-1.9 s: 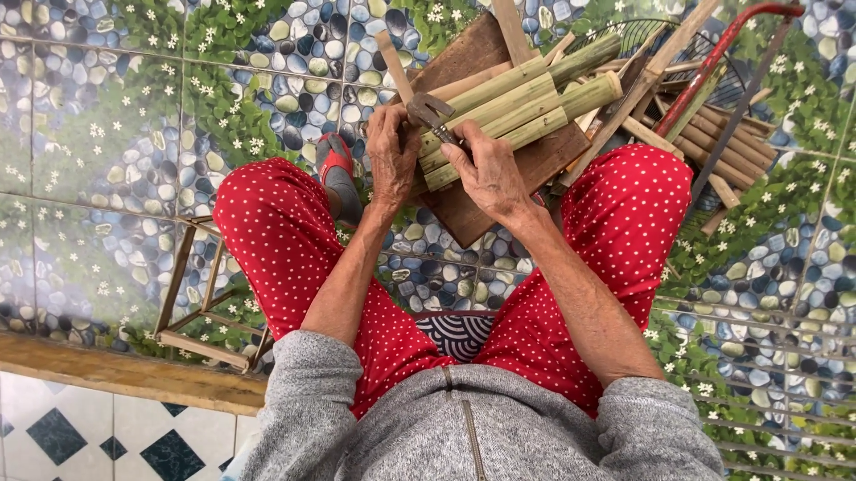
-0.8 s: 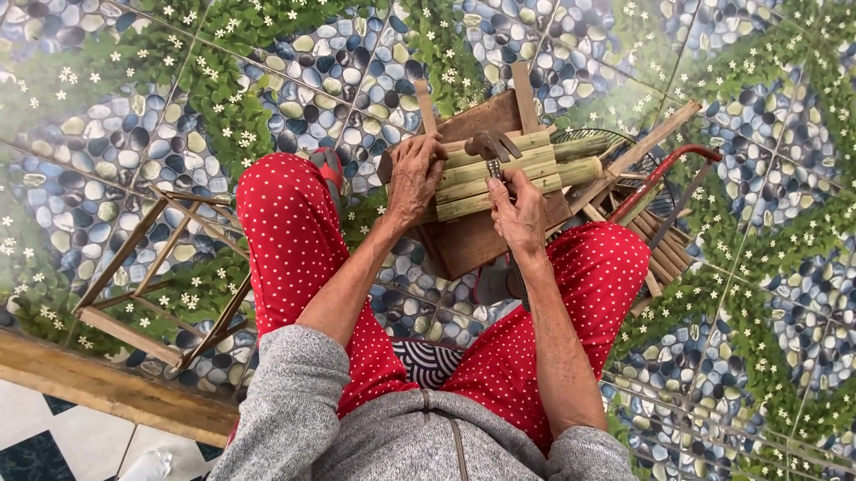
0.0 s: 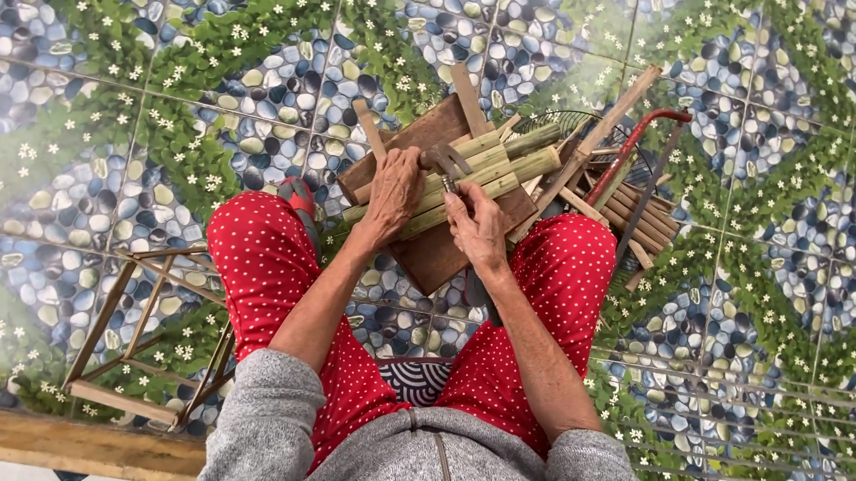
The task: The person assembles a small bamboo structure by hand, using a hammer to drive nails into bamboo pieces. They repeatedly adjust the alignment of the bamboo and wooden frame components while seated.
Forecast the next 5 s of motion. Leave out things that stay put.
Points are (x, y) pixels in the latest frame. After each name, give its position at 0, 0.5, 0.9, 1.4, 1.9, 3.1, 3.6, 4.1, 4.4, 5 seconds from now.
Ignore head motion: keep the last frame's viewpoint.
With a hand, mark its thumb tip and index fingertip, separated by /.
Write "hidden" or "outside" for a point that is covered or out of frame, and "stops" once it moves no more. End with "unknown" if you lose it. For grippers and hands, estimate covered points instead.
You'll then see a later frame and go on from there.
claw hammer with black handle: (456, 200) (473, 213) (477, 220) (466, 223) (463, 217) (447, 195) (446, 202) (453, 216) (455, 216) (444, 210)
small bamboo-slat structure with wooden legs: (455, 178) (455, 176) (459, 175) (456, 174) (455, 166) (443, 140) (435, 149) (439, 156) (441, 158) (433, 155)
left hand: (421, 176)/(417, 169) (429, 175)/(428, 170) (430, 173)/(430, 168) (434, 168)/(434, 164) (431, 160)/(429, 157) (405, 129)/(406, 124) (406, 134)/(409, 130) (412, 147)/(415, 141) (411, 143)/(415, 139) (413, 129)/(418, 125)
right hand: (448, 194)/(446, 197) (472, 206)/(470, 203) (479, 203)/(473, 202) (464, 204)/(462, 204) (459, 202)/(457, 202) (445, 173)/(440, 173) (444, 183)/(442, 173) (459, 194)/(453, 191) (462, 196)/(454, 193) (454, 185)/(446, 188)

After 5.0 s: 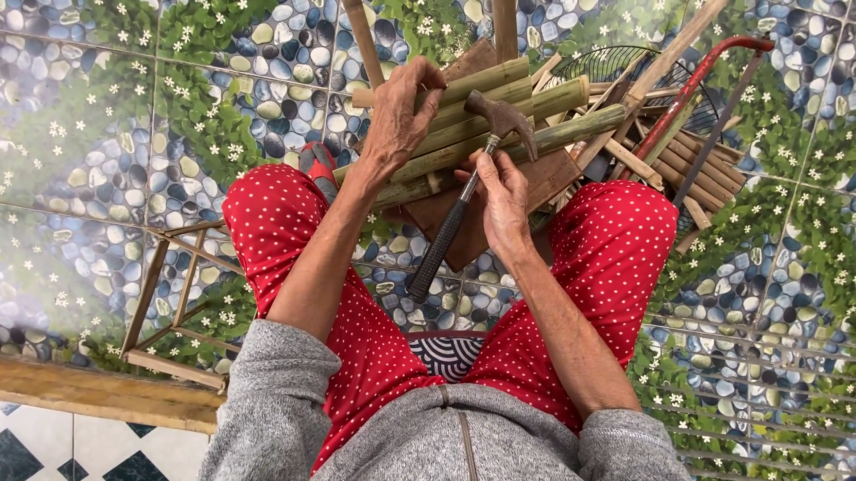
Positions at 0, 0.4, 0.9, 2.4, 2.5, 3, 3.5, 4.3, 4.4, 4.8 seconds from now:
claw hammer with black handle: (471, 184) (470, 196) (474, 204) (471, 208) (470, 206) (471, 204) (464, 212) (472, 222) (472, 218) (466, 210)
small bamboo-slat structure with wooden legs: (457, 123) (458, 131) (468, 138) (470, 140) (469, 138) (472, 135) (479, 134) (484, 143) (483, 142) (475, 132)
left hand: (433, 92)/(438, 88) (434, 99)/(439, 98) (433, 111)/(436, 109) (419, 113)/(415, 105) (420, 117)/(418, 105) (444, 115)/(445, 112) (449, 118)/(448, 113) (462, 130)/(461, 125) (460, 127)/(460, 121) (449, 123)/(447, 117)
right hand: (482, 156)/(473, 159) (480, 169)/(471, 171) (479, 183)/(470, 183) (481, 181)/(472, 184) (480, 181)/(471, 184) (479, 179)/(470, 181) (465, 183)/(462, 184) (474, 195)/(468, 196) (473, 190)/(468, 191) (466, 181)/(460, 183)

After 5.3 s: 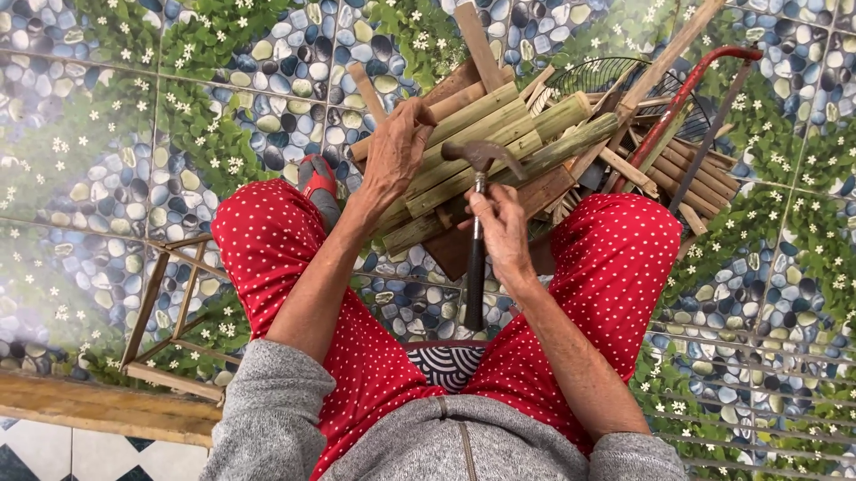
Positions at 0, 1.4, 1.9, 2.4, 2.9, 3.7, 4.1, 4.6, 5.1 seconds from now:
claw hammer with black handle: (479, 216) (489, 215) (486, 215) (479, 214) (478, 219) (496, 213) (527, 200) (497, 209) (468, 198)
left hand: (430, 126)/(431, 122) (380, 135)/(379, 131) (389, 143)/(390, 137) (398, 142)/(398, 143) (396, 148)/(396, 149) (410, 172)/(406, 165) (427, 189)/(429, 182) (387, 160)/(390, 146) (387, 148)/(382, 141)
right hand: (473, 197)/(467, 199) (493, 187)/(484, 189) (494, 185)/(484, 189) (476, 185)/(469, 186) (479, 191)/(474, 193) (492, 184)/(482, 186) (529, 168)/(517, 169) (489, 182)/(480, 182) (456, 174)/(449, 178)

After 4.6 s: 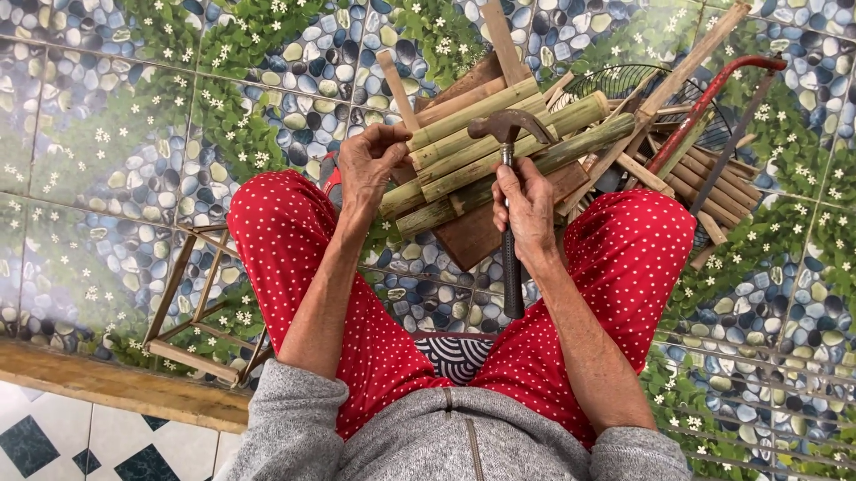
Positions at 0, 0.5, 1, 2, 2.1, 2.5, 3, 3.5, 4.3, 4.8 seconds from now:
claw hammer with black handle: (508, 195) (481, 185) (485, 142) (467, 127) (468, 123) (469, 127) (473, 135) (475, 141) (474, 148) (470, 164)
left hand: (404, 146)/(407, 132) (405, 136)/(401, 130) (403, 124)/(403, 119) (408, 125)/(404, 122) (417, 129)/(413, 126) (422, 134)/(418, 126) (418, 128)/(414, 124) (411, 134)/(413, 126) stops
right hand: (501, 168)/(493, 170) (470, 161)/(463, 166) (466, 114)/(458, 122) (442, 102)/(441, 104) (443, 98)/(440, 99) (451, 106)/(446, 111) (455, 113)/(451, 120) (456, 121)/(452, 121) (457, 131)/(453, 133) (450, 148)/(449, 154)

